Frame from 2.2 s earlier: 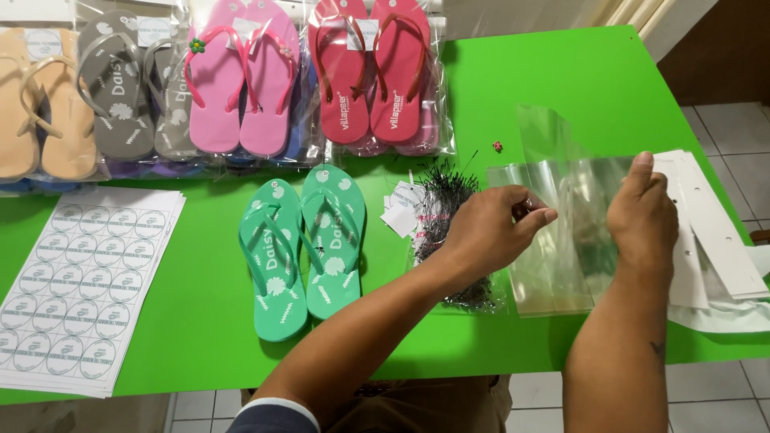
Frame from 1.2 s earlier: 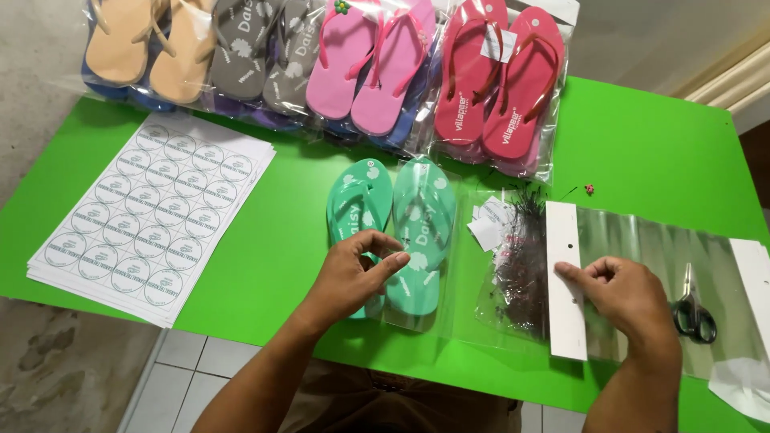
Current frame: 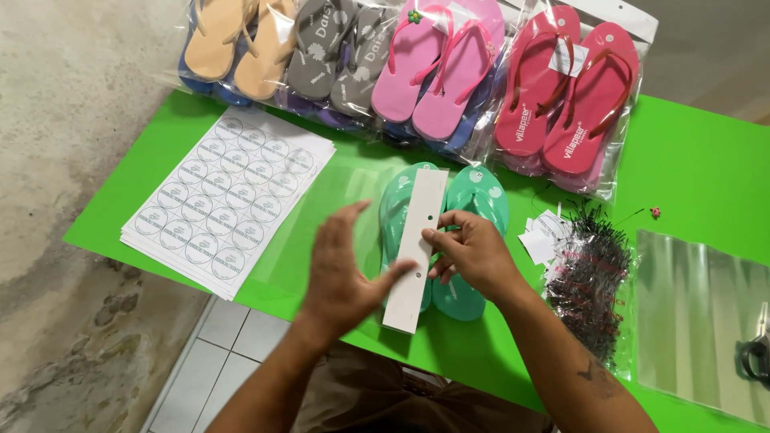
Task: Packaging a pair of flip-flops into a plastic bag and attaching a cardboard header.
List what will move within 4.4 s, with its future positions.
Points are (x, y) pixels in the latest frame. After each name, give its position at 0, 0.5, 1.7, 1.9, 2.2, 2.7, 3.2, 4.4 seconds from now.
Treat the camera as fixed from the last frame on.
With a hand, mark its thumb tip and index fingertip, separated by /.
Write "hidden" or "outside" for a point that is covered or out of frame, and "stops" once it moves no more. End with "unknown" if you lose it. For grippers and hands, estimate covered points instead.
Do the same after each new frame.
green Daisy flip-flop: (399, 235) (399, 235) (414, 214) (414, 219) (413, 221) (425, 242) (469, 254) (476, 258)
green Daisy flip-flop: (472, 236) (507, 237) (465, 258) (470, 253) (471, 255) (485, 285) (523, 303) (526, 308)
clear plastic bag with white header: (351, 235) (336, 234) (319, 235) (318, 242) (317, 246) (332, 251) (361, 230) (366, 235)
left hand: (410, 263)/(364, 201) (403, 276)/(390, 221) (459, 263)/(423, 240) (459, 266)/(417, 256) (454, 257)/(413, 249) (460, 288)/(427, 278) (457, 263)/(435, 237) (424, 261)/(421, 224)
right hand: (429, 233)/(429, 232) (497, 169)/(516, 174) (491, 214)/(506, 222) (502, 209)/(511, 222) (503, 205)/(514, 216) (464, 200)/(467, 216) (514, 219)/(515, 227) (527, 224)/(534, 233)

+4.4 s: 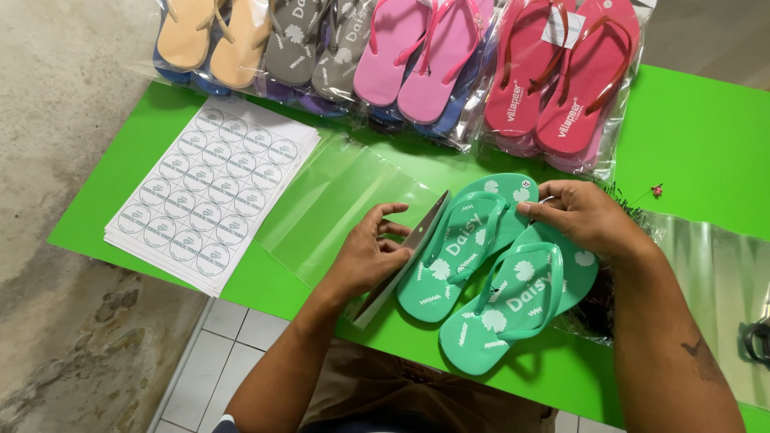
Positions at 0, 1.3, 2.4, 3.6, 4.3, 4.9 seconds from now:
green Daisy flip-flop: (466, 247) (550, 193) (427, 219) (395, 202) stops
green Daisy flip-flop: (521, 295) (529, 258) (449, 276) (431, 278) (429, 265) (417, 259)
clear plastic bag with white header: (351, 226) (364, 245) (357, 233) (375, 215) (373, 215) (368, 214)
left hand: (412, 252)/(409, 212) (437, 241)/(444, 192) (442, 242)/(452, 192) (446, 245)/(444, 223) (419, 306)/(407, 249) (423, 300)/(424, 264)
right hand: (520, 208)/(527, 218) (605, 198)/(617, 198) (514, 247)/(539, 229) (492, 306)/(494, 283) (503, 287)/(497, 276) (492, 280)/(488, 271)

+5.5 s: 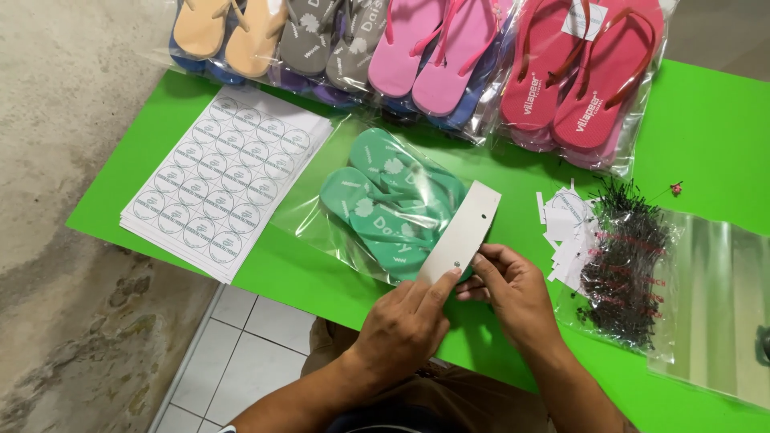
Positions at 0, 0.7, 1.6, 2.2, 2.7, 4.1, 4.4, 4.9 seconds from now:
green Daisy flip-flop: (411, 177) (411, 177) (411, 177) (411, 177) (411, 177) (395, 176) (398, 176) (404, 169)
green Daisy flip-flop: (396, 229) (400, 228) (410, 237) (396, 210) (397, 211) (391, 236) (391, 236) (403, 235)
clear plastic bag with white header: (391, 202) (395, 208) (412, 215) (415, 202) (417, 208) (419, 220) (417, 220) (421, 215)
left hand: (440, 304)/(454, 268) (492, 254)/(506, 207) (518, 282)/(523, 233) (520, 282)/(529, 239) (460, 309)/(469, 310) (326, 167)/(307, 155) (324, 159)/(322, 156) (340, 176)/(329, 174)
right hand: (473, 260)/(468, 255) (495, 222)/(490, 228) (505, 259)/(512, 253) (474, 253)/(489, 237) (474, 225)/(483, 221) (468, 213)/(479, 210) (463, 211)/(480, 208) (480, 207)/(493, 211)

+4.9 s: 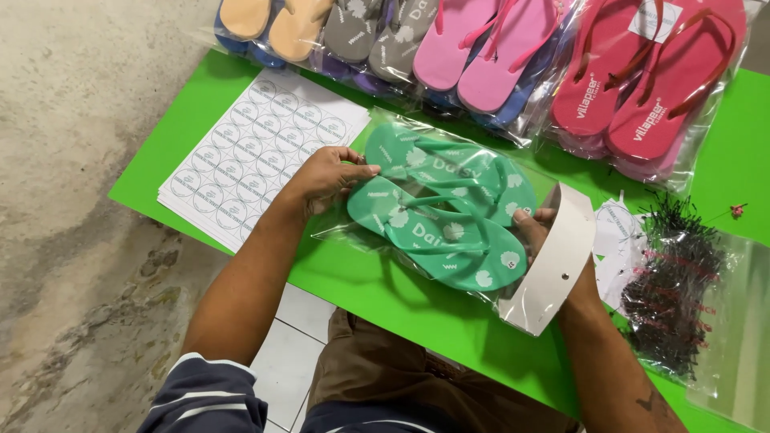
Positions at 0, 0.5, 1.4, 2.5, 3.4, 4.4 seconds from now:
green Daisy flip-flop: (449, 168) (441, 180) (429, 182) (422, 182) stops
green Daisy flip-flop: (437, 236) (427, 243) (419, 248) (413, 248) (406, 250) (406, 250)
clear plastic bag with white header: (457, 216) (457, 225) (445, 227) (442, 227) (429, 224) (429, 224)
left hand: (376, 169)/(365, 166) (372, 171)/(364, 168) (359, 167)/(355, 178) (344, 167)/(329, 199) (387, 171)/(358, 148) (622, 216)/(623, 215)
right hand: (521, 213)/(533, 218) (505, 259)/(514, 266) (506, 295)/(496, 253) (506, 273)/(502, 242) (669, 206)/(651, 228) (645, 249)/(643, 231)

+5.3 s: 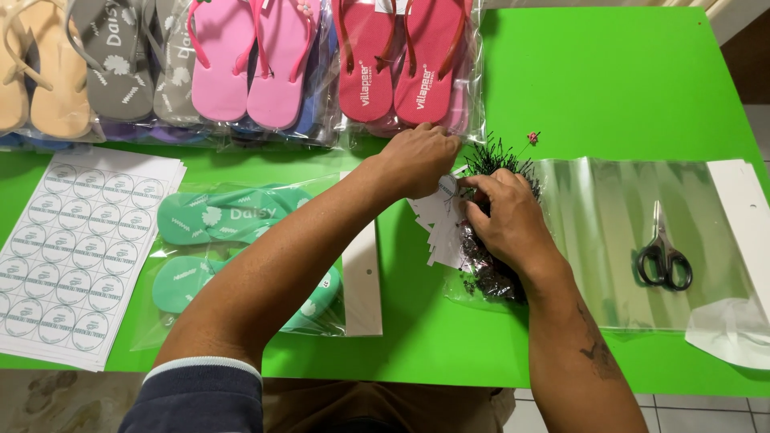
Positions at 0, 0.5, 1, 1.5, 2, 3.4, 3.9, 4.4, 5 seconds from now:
green Daisy flip-flop: (247, 289) (247, 289) (247, 289) (247, 289) (247, 289) (247, 289) (247, 289) (264, 288) (272, 298)
clear plastic bag with white header: (265, 253) (265, 253) (265, 253) (265, 253) (265, 253) (265, 259) (297, 256) (301, 252) (304, 251)
small white paper logo label: (446, 189) (442, 190) (437, 177) (428, 197) (408, 213) (324, 246) (324, 246) (327, 240) (324, 235)
left hand: (435, 183)/(444, 158) (428, 201)/(431, 185) (425, 185)/(438, 151) (417, 192)/(437, 145) (399, 322)/(383, 281) (314, 326)/(298, 317) (146, 317)/(136, 301) (163, 270)/(157, 258) (182, 315)/(162, 288)
right hand: (471, 206)/(467, 183) (468, 204)/(462, 187) (476, 172)/(477, 164) (441, 200)/(445, 199) (422, 211)/(429, 229) (381, 210)/(377, 226) (375, 223)/(381, 233) (369, 236)/(375, 235) (350, 266)/(374, 193)

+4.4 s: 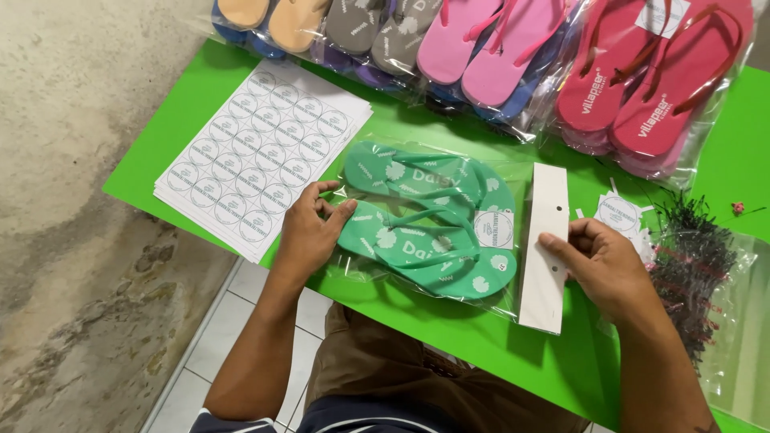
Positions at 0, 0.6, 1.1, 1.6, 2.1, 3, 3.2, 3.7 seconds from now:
green Daisy flip-flop: (430, 180) (425, 190) (426, 198) (424, 199) (406, 237) (413, 277) (414, 267) (422, 253)
green Daisy flip-flop: (425, 250) (436, 262) (441, 266) (440, 267) (451, 295) (489, 282) (489, 279) (494, 266)
clear plastic bag with white header: (448, 229) (454, 230) (455, 232) (454, 234) (446, 261) (454, 268) (458, 261) (462, 248)
small white paper logo label: (494, 229) (499, 223) (501, 224) (500, 224) (489, 228) (457, 204) (467, 199) (473, 188)
left hand: (353, 201)/(340, 187) (359, 246)/(337, 215) (362, 288)/(343, 226) (342, 178)/(338, 199) (325, 258)/(320, 269) (404, 158)/(390, 163) (420, 144)/(414, 149) (443, 142)/(439, 141)
right hand: (548, 241)/(550, 242) (537, 264)/(569, 202) (540, 267)/(563, 201) (406, 338)/(385, 334) (409, 362)/(396, 380) (547, 175)/(544, 186) (552, 169)/(552, 183) (555, 171)/(554, 179)

